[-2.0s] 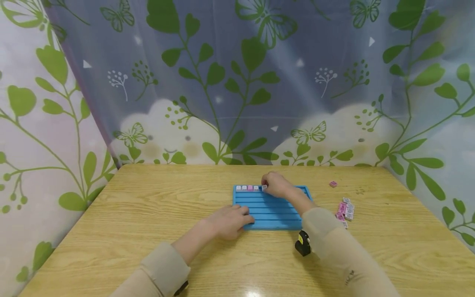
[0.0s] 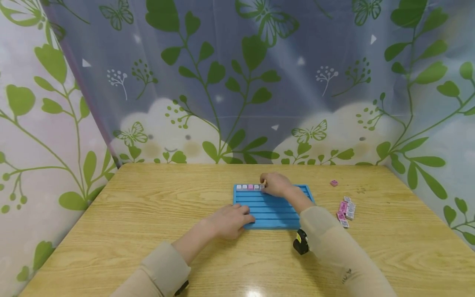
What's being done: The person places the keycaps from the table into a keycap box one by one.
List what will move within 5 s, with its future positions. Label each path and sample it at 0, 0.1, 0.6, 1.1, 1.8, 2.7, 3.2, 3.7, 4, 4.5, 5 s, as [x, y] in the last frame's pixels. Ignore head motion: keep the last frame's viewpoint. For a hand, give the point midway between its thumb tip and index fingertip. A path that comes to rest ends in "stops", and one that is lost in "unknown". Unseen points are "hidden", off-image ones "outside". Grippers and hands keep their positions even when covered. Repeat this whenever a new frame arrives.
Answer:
white keycap: [347, 200] [347, 200] [347, 200] hidden hidden [345, 201] [344, 189] [342, 186] [335, 184] [326, 185] [316, 187]
right hand: [261, 185] [263, 185] [279, 185] [297, 184] [327, 185] [337, 194] [340, 186] [334, 186] [328, 184] [318, 185] [309, 185]

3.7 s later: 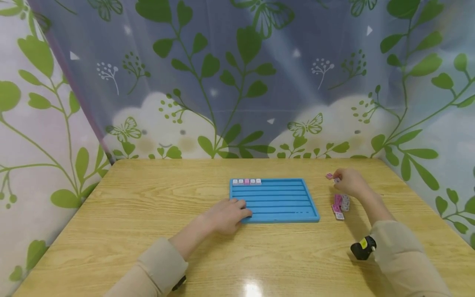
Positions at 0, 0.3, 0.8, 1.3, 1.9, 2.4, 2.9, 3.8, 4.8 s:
white keycap: [337, 180] [331, 178] [322, 179] [312, 181] [302, 183] [295, 186] [287, 184] [278, 181] [271, 178]
right hand: [329, 180] [323, 178] [314, 179] [305, 179] [297, 182] [291, 184] [282, 182] [274, 180] [269, 178]

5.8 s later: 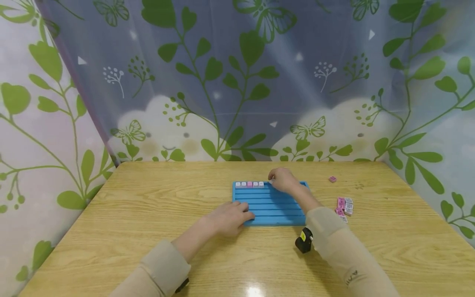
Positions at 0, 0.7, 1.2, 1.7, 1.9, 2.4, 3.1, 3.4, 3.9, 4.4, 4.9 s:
right hand: [269, 179] [266, 183] [267, 183] [267, 182] [266, 182] [265, 183] [265, 182] [269, 183] [285, 185] [305, 185] [326, 191]

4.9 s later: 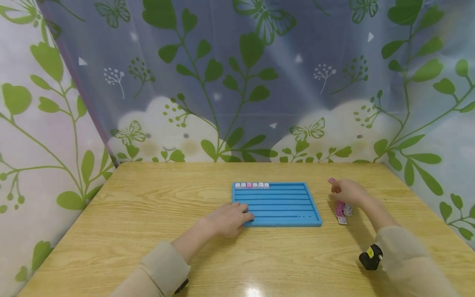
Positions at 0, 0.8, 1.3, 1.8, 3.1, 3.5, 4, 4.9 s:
long pink keycap: [340, 205] [340, 205] [338, 205] [336, 200] [331, 188] [328, 186] [315, 187] [297, 186]
right hand: [326, 192] [333, 196] [331, 200] [330, 196] [325, 183] [321, 184] [308, 184] [292, 181]

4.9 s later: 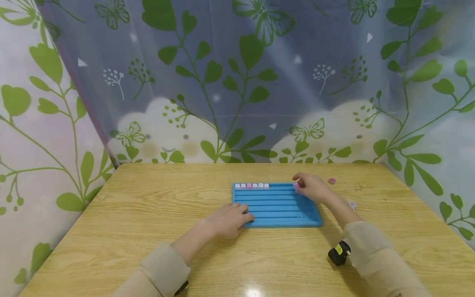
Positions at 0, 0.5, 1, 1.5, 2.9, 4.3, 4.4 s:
long pink keycap: [297, 186] [292, 182] [288, 180] [284, 184] [285, 186] [276, 187] [276, 187]
right hand: [292, 182] [286, 178] [284, 177] [282, 179] [283, 184] [275, 185] [275, 185]

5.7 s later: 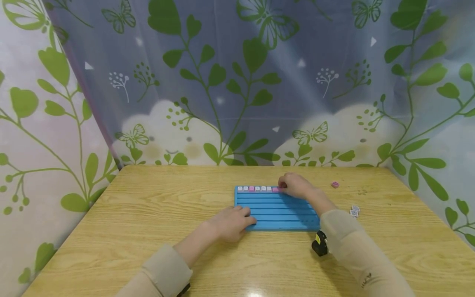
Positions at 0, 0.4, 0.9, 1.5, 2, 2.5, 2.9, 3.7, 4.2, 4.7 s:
white keycap: [355, 208] [355, 208] [355, 208] [355, 208] [355, 208] [353, 210] [353, 210] [349, 202] [341, 194] [330, 194]
right hand: [277, 188] [279, 186] [294, 186] [329, 194] [343, 203] [345, 204] [346, 202] [343, 197] [335, 192] [324, 192]

